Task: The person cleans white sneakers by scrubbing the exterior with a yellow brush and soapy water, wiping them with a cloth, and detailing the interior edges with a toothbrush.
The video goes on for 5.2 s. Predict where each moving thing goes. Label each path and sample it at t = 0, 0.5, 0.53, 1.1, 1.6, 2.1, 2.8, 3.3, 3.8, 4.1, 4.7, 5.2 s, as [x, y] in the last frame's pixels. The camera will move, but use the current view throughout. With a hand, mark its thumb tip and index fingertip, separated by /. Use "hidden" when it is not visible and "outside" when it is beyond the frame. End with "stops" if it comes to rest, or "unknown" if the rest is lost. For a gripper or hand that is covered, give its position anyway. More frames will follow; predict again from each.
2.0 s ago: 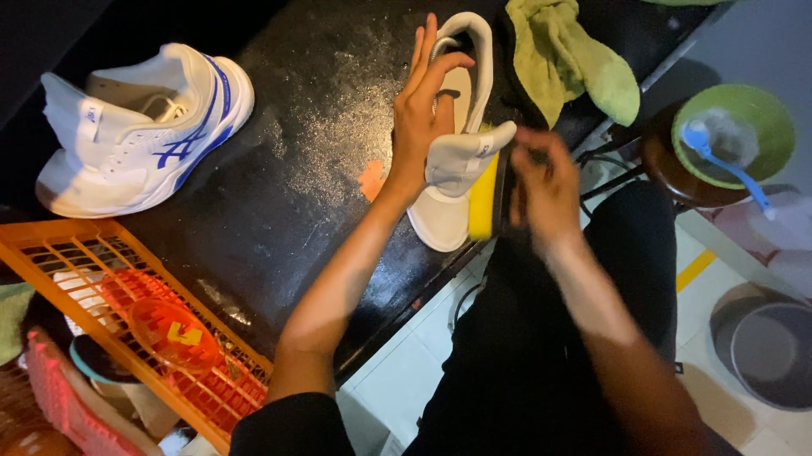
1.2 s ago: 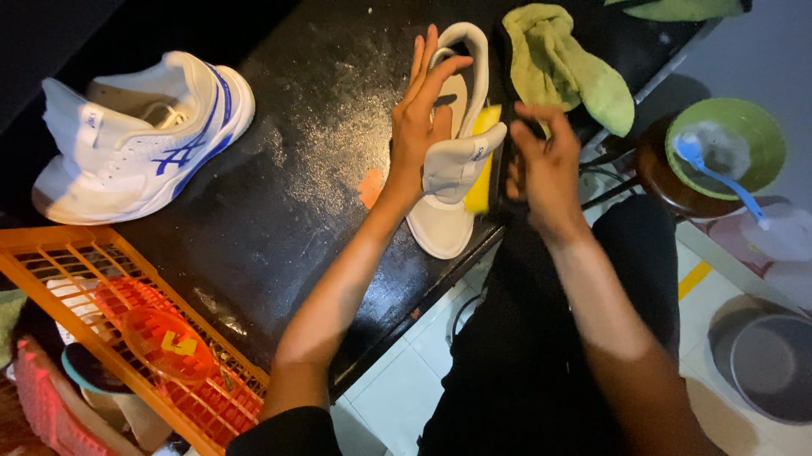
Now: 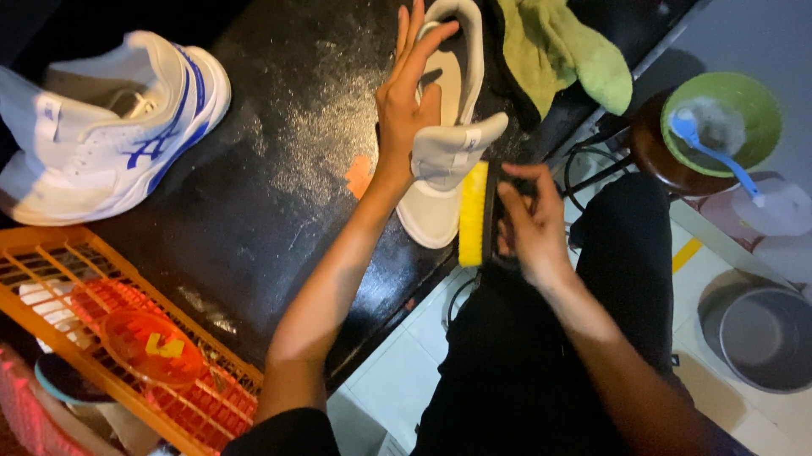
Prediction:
white sneaker with blue stripes: [444, 133] [451, 132] [450, 133] [458, 128] [436, 123] [438, 125] [431, 132] [409, 124] [382, 113] [380, 116] [387, 100] [394, 81]
yellow-bristled scrub brush: [483, 215] [487, 202] [486, 198] [494, 144] [595, 124] [535, 175] [441, 214] [479, 249] outside [598, 18] [453, 159] [493, 158]
olive green cloth: [556, 53] [556, 53] [556, 53] [556, 53] [556, 53] [556, 53] [556, 53] [556, 53] [556, 53] [526, 17] [408, 166] [450, 162]
left hand: [425, 100]/[454, 26] [431, 95]/[458, 24] [432, 97]/[463, 23] [442, 95]/[475, 21] [415, 78]/[436, 14] [423, 79]/[438, 17] [411, 96]/[444, 30] [388, 73]/[418, 20] [371, 52]/outside [381, 58]/outside [367, 68]/[380, 16] [358, 72]/outside
right hand: [505, 176]/[508, 165] [510, 163]/[511, 152] [510, 161]/[512, 149] [522, 116]/[525, 105] [637, 107]/[646, 88] [566, 155]/[570, 136] [453, 223]/[450, 189] [495, 236]/[487, 203] [593, 36]/outside [554, 68]/[554, 26] [394, 222]/[401, 184] [424, 198]/[445, 174]

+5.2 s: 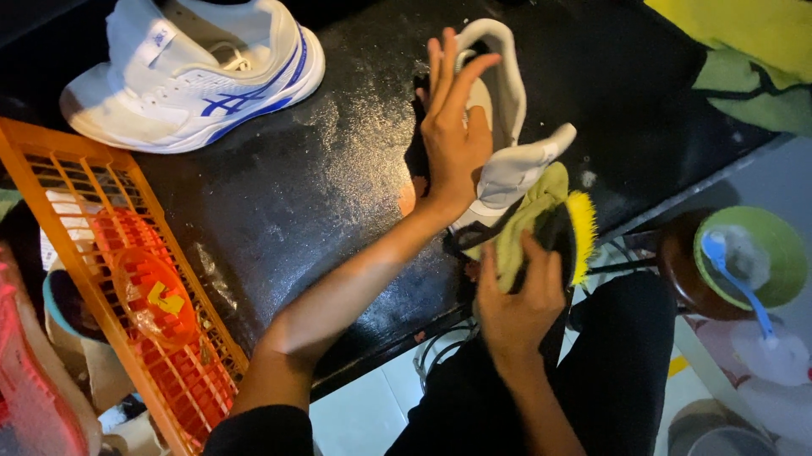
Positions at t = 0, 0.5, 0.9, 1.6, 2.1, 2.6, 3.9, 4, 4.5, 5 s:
white sneaker with blue stripes: [501, 139] [503, 134] [517, 151] [574, 171] [567, 180] [528, 188] [538, 179] [539, 177] [526, 173] [528, 170]
yellow-bristled scrub brush: [571, 237] [589, 231] [646, 245] [653, 253] [649, 257] [728, 146] [573, 242] [551, 272] [519, 302] [503, 268]
olive green cloth: [523, 225] [535, 222] [589, 237] [600, 237] [598, 237] [642, 170] [669, 166] stops
left hand: [470, 121]/[494, 62] [469, 126]/[483, 54] [483, 120]/[513, 50] [537, 131]/[593, 36] [531, 148]/[599, 50] [521, 127]/[574, 47] [555, 124]/[586, 90] [555, 118]/[583, 86] [528, 123]/[584, 84] [533, 114]/[601, 85]
right hand: [490, 251]/[519, 236] [504, 258]/[524, 228] [574, 259]/[596, 235] [580, 256]/[607, 236] [580, 263]/[606, 238] [633, 166]/[681, 112] [597, 246]/[605, 204] [579, 271]/[584, 227] [548, 294]/[546, 251] [515, 284]/[528, 275]

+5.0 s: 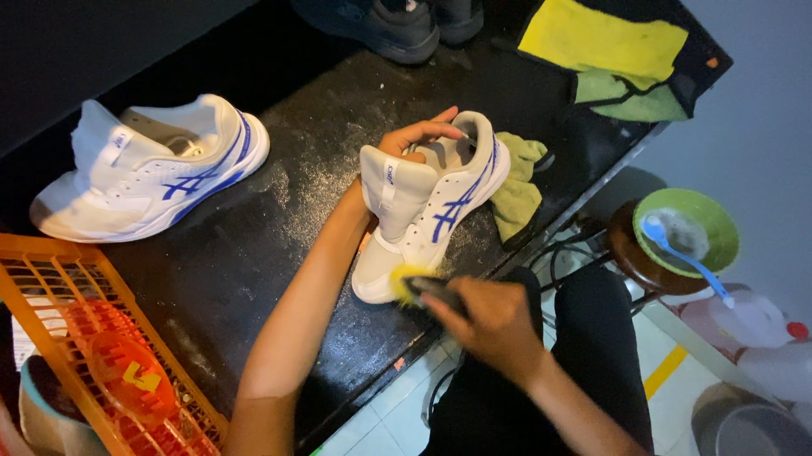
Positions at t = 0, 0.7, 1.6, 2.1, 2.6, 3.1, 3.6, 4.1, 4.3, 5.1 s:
white sneaker with blue stripes: [428, 206] [425, 212] [425, 220] [419, 220] [426, 222] [421, 216] [412, 212] [415, 220] [409, 224] [454, 206]
yellow-bristled scrub brush: [425, 289] [490, 203] [458, 246] [471, 218] [510, 183] [612, 149] [559, 152] [560, 122] [535, 137] [369, 300]
olive green cloth: [518, 186] [518, 186] [518, 186] [518, 186] [518, 186] [518, 186] [512, 199] [498, 163] [481, 183] [359, 356]
left hand: [420, 164]/[459, 136] [439, 175]/[454, 153] [431, 182]/[465, 165] [420, 182]/[460, 171] [421, 179]/[452, 178] [407, 176]/[429, 168] [413, 165]/[417, 162] [415, 179]/[437, 167] [419, 181]/[444, 169] [445, 174]/[434, 176]
right hand: [437, 300]/[448, 291] [466, 233]/[504, 240] [442, 281]/[488, 271] [468, 235]/[488, 246] [509, 194]/[522, 216] [618, 160]/[616, 157] [513, 213]/[535, 172] [496, 185]/[521, 146] [481, 197]/[501, 157] [373, 361]/[375, 342]

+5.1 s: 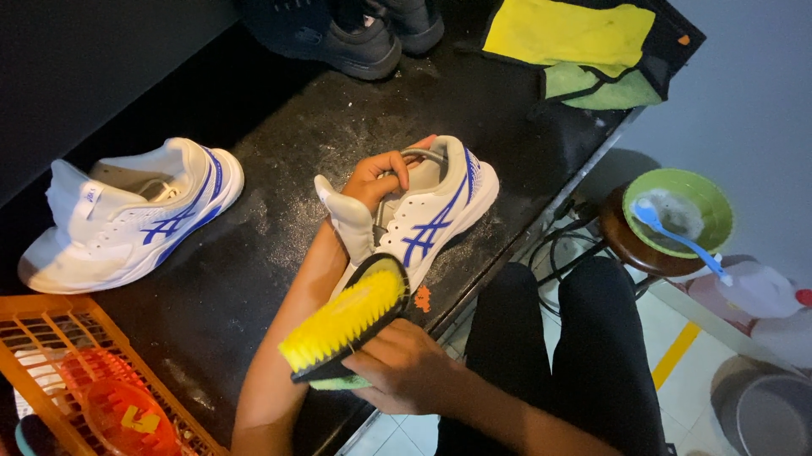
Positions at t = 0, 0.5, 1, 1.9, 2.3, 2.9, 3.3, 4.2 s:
white sneaker with blue stripes: [425, 215] [406, 224] [390, 213] [394, 187] [394, 195] [388, 181] [400, 212] [391, 225]
yellow-bristled scrub brush: [346, 320] [608, 196] [481, 193] [477, 246] [485, 264] [451, 216] [549, 142] [541, 214]
olive green cloth: [340, 379] [511, 288] [408, 233] [396, 260] [412, 293] [384, 268] [455, 215] [401, 166]
left hand: [412, 184]/[401, 188] [402, 183]/[391, 183] [407, 154]/[399, 171] [366, 169]/[385, 155] [362, 179]/[381, 156] [382, 161]/[385, 157] [372, 154]/[382, 145] [391, 141]/[365, 185]
right hand: [355, 382]/[354, 363] [550, 281]/[569, 239] [436, 250]/[454, 232] [439, 286]/[448, 262] [469, 319]/[464, 295] [438, 275]/[435, 258] [490, 190]/[500, 170] [459, 262]/[484, 220]

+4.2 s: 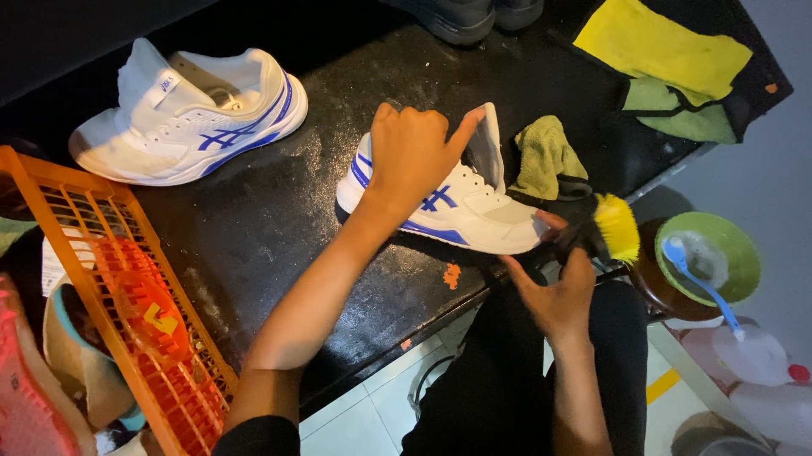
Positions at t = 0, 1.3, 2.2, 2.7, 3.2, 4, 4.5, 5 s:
white sneaker with blue stripes: [450, 203] [465, 215] [494, 214] [520, 210] [520, 205] [515, 199] [511, 206] [504, 210]
yellow-bristled scrub brush: [609, 229] [635, 222] [625, 203] [524, 251] [483, 257] [519, 235] [520, 238] [634, 250]
left hand: [478, 116]/[434, 155] [464, 204]/[451, 186] [491, 202]/[479, 194] [501, 205]/[496, 195] [499, 201]/[493, 192] [498, 195]/[491, 189] [496, 197]/[489, 190] [496, 195]/[480, 191]
right hand: [506, 257]/[545, 221] [545, 238]/[568, 208] [573, 239]/[592, 257] [485, 269]/[524, 287] [439, 284]/[478, 296] [467, 266]/[496, 280] [466, 268]/[498, 283] [624, 261]/[638, 278]

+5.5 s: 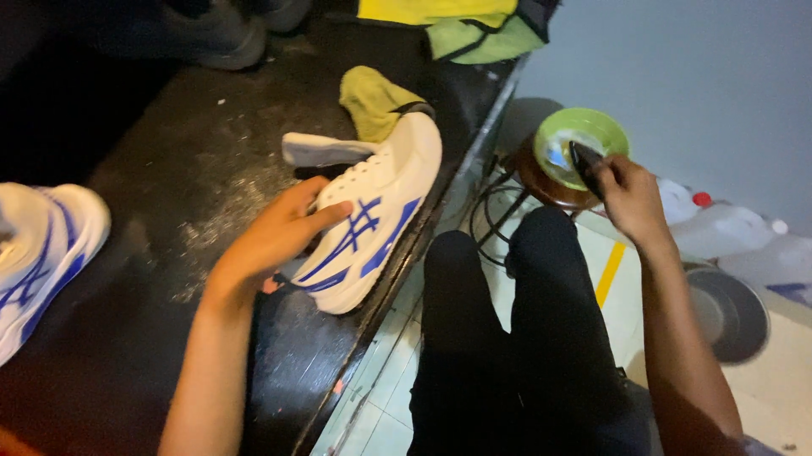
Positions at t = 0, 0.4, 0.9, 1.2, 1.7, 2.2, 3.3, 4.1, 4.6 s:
white sneaker with blue stripes: [365, 218] [346, 202] [343, 200] [341, 196] [343, 191] [340, 198] [338, 201] [322, 201] [301, 194]
yellow-bristled scrub brush: [584, 165] [563, 138] [555, 143] [559, 146] [565, 150] stops
blue toothbrush: [558, 157] [558, 157] [558, 157] [558, 157] [564, 156] [569, 160] [569, 166] [584, 171] [593, 161]
left hand: [350, 209]/[344, 210] [327, 197]/[332, 187] [315, 198]/[322, 197] [317, 195]/[317, 200] [321, 186]/[329, 180] [320, 188]/[328, 184] [322, 194]/[319, 195] [302, 206]/[297, 202] [261, 218]/[258, 212]
right hand: [600, 170]/[595, 176] [570, 141]/[577, 136] [555, 142]/[564, 135] [574, 153]/[583, 142] [575, 185]/[588, 174] [584, 186]/[577, 184] [575, 196]/[571, 196] [588, 191]/[595, 187] [591, 196]/[596, 181]

